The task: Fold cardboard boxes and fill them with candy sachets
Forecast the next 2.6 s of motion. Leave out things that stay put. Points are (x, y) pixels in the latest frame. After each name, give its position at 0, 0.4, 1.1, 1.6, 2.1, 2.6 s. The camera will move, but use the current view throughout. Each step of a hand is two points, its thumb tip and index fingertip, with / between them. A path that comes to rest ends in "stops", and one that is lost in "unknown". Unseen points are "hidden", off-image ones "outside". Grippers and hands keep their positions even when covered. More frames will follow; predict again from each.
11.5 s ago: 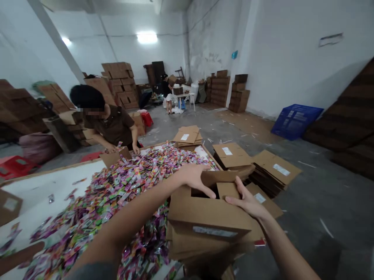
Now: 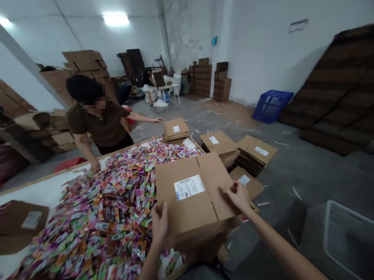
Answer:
brown cardboard box with white label: (196, 193) (184, 179) (205, 197) (195, 189) (200, 201) (195, 194)
left hand: (164, 201)/(160, 203) (134, 172)/(139, 171) (198, 192)/(185, 197) (203, 181)/(191, 191) (214, 195)/(203, 158) (214, 234)/(195, 183)
right hand: (221, 185)/(230, 183) (236, 146)/(235, 146) (205, 175)/(213, 150) (223, 179)/(212, 171) (222, 187)/(240, 162) (208, 220)/(202, 187)

